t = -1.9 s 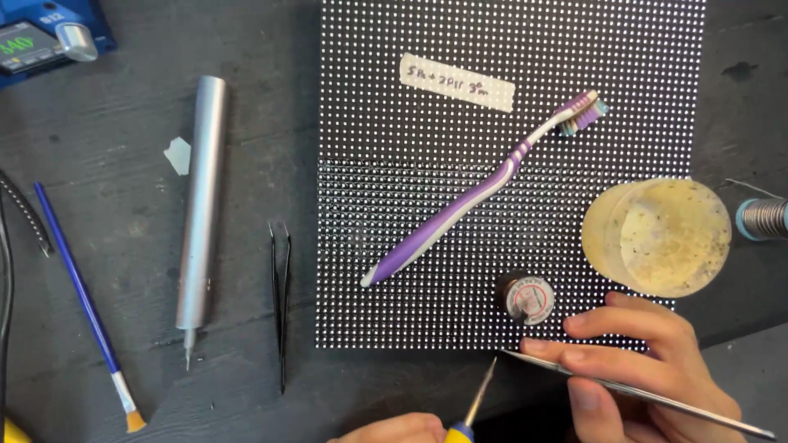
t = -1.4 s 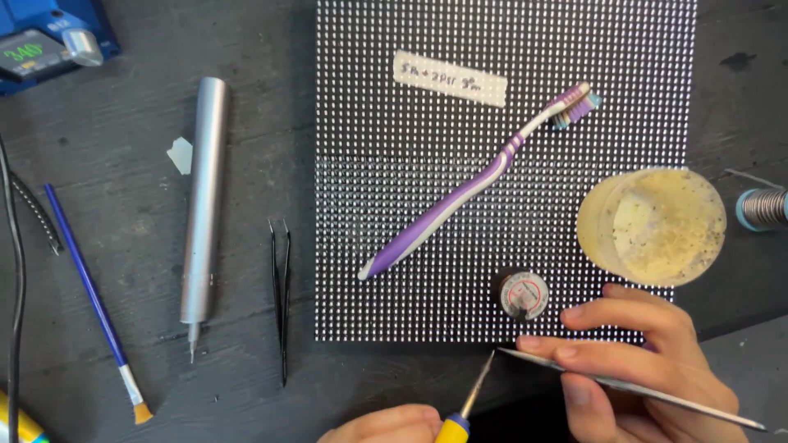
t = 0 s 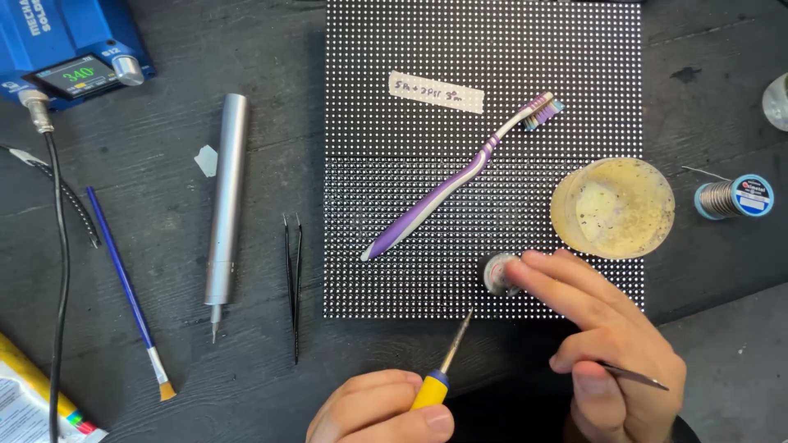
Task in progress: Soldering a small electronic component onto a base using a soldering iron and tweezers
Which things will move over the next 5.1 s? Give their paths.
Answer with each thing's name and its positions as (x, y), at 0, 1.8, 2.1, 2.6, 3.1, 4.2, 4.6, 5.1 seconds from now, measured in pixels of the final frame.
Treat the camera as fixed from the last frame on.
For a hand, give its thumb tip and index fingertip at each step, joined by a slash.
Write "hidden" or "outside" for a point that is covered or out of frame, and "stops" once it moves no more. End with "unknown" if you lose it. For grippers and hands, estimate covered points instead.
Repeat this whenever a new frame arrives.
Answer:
yellow and blue soldering iron: (430, 394) (415, 426) (404, 412) (412, 426) (408, 440) outside outside outside
silver tweezers: (625, 373) hidden hidden hidden hidden outside outside outside
blue spool of solder wire: (733, 198) (640, 412) (567, 396) (560, 396) (556, 395) outside outside outside
left hand: (438, 425)/(439, 414) outside/(379, 442) outside/(366, 425) outside/(378, 435) outside/(380, 439) outside outside outside
right hand: (594, 360)/(562, 375) (630, 428)/(634, 369) (558, 384)/(558, 378) (551, 382)/(566, 390) (556, 391)/(562, 391) outside outside outside

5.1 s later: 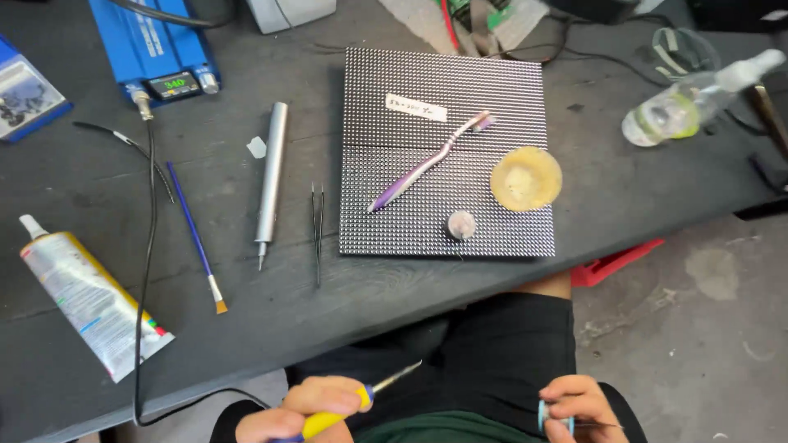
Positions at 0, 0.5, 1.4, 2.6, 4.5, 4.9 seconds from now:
yellow and blue soldering iron: (314, 426) (353, 279) (395, 226) (403, 223) (365, 247) (393, 232)
silver tweezers: (595, 425) hidden hidden (511, 274) hidden (550, 239)
blue spool of solder wire: (555, 420) (524, 315) (493, 279) (489, 280) (601, 183) (601, 183)
left hand: (313, 441)/(292, 430) (340, 280)/(340, 273) (391, 226)/(388, 223) (400, 223)/(398, 222) (379, 242)/(377, 236) (395, 229)/(390, 228)
right hand: (548, 421)/(552, 414) (516, 303)/(527, 299) (474, 247)/(488, 245) (469, 250)/(485, 249) (654, 244)/(621, 235) (541, 245)/(536, 230)

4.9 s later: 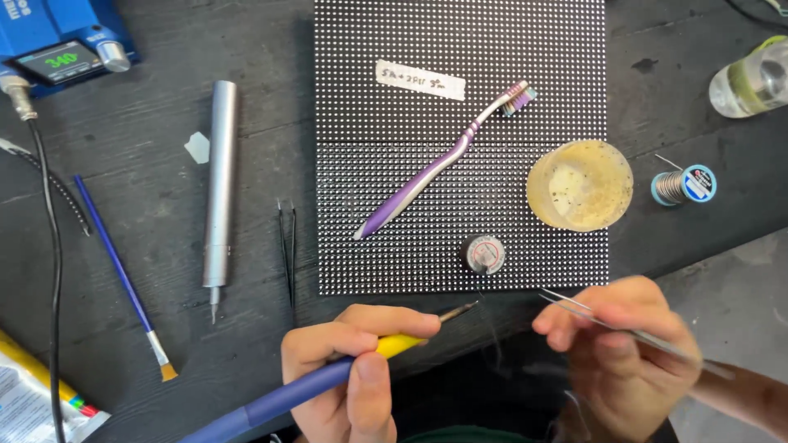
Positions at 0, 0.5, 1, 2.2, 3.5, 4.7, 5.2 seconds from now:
yellow and blue soldering iron: (366, 357) (381, 334) (376, 331) (386, 327) stops
silver tweezers: (630, 332) (581, 307) (571, 305) stops
left hand: (368, 353)/(361, 345) (377, 337)/(373, 325) (373, 331)/(366, 325) (377, 328)/(376, 323) stops
right hand: (615, 342)/(605, 310) (555, 304)/(541, 289) (539, 295)/(530, 283) stops

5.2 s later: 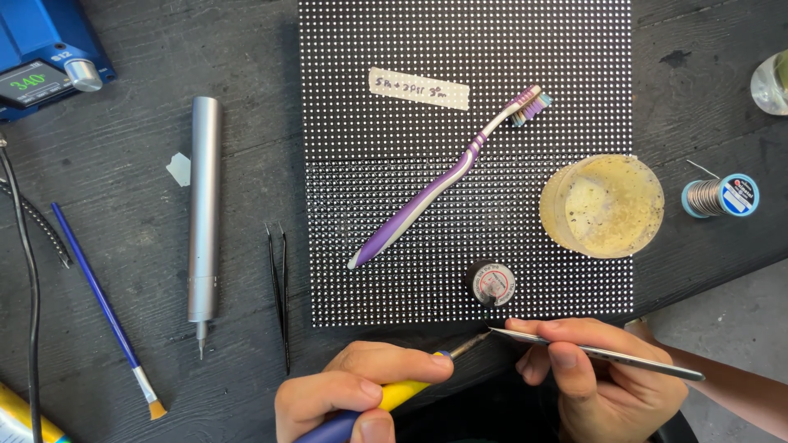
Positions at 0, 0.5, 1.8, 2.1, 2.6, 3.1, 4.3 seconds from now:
yellow and blue soldering iron: (379, 400) (379, 400) (381, 401) (381, 402) (379, 406) (376, 422) (415, 388)
silver tweezers: (597, 352) (597, 352) (597, 352) (597, 352) (596, 353) (591, 354) (574, 351)
left hand: (371, 405)/(364, 395) (371, 405)/(364, 395) (372, 410)/(364, 398) (371, 409)/(365, 399) (368, 410)/(363, 400) outside/(354, 418) (400, 412)/(440, 392)
right hand: (561, 337)/(546, 326) (564, 337)/(543, 326) (562, 340)/(546, 327) (562, 340)/(546, 327) (562, 341)/(545, 328) (558, 339)/(545, 325) (533, 333)/(525, 322)

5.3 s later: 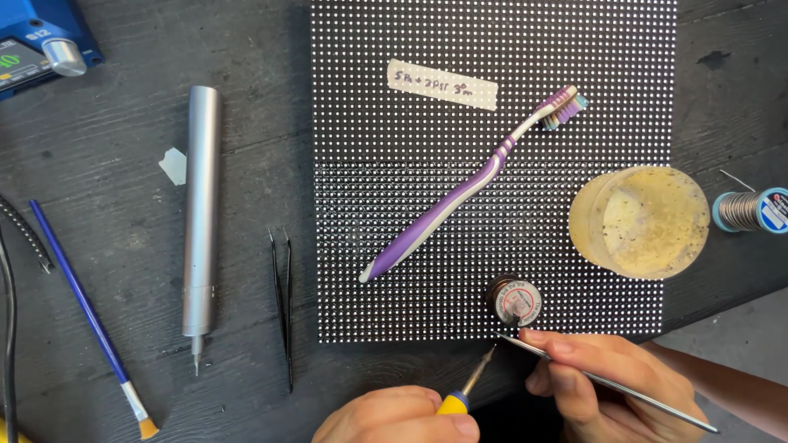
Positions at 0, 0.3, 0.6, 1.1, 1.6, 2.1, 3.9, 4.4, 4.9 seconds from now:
yellow and blue soldering iron: (451, 410) (459, 415) (461, 415) (464, 410) (468, 412) (470, 413) hidden (472, 419) (469, 425)
left hand: (451, 437)/(471, 426) (465, 431)/(480, 422) (463, 427)/(483, 419) (468, 430)/(486, 417) (477, 423)/(488, 419) (478, 419)/(490, 418) unknown

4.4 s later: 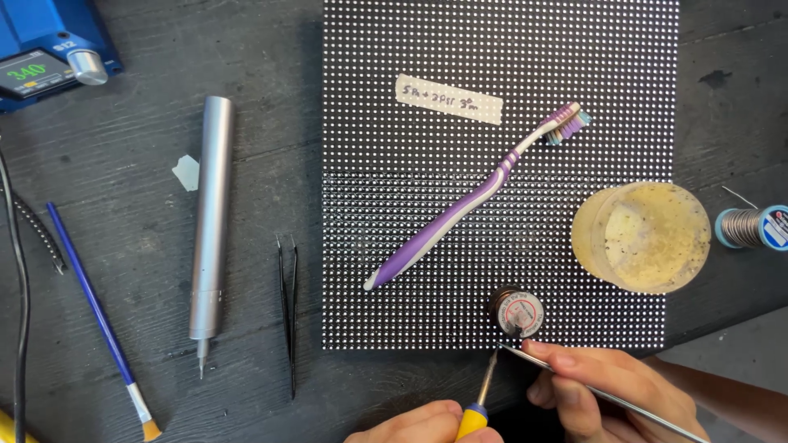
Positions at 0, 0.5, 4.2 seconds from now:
yellow and blue soldering iron: (472, 425) (468, 431) outside
silver tweezers: (608, 396) (607, 394) (513, 436)
left hand: (475, 427)/(487, 427) (464, 441)/(482, 437) outside
right hand: (560, 370)/(553, 356) (564, 377)/(557, 358) outside

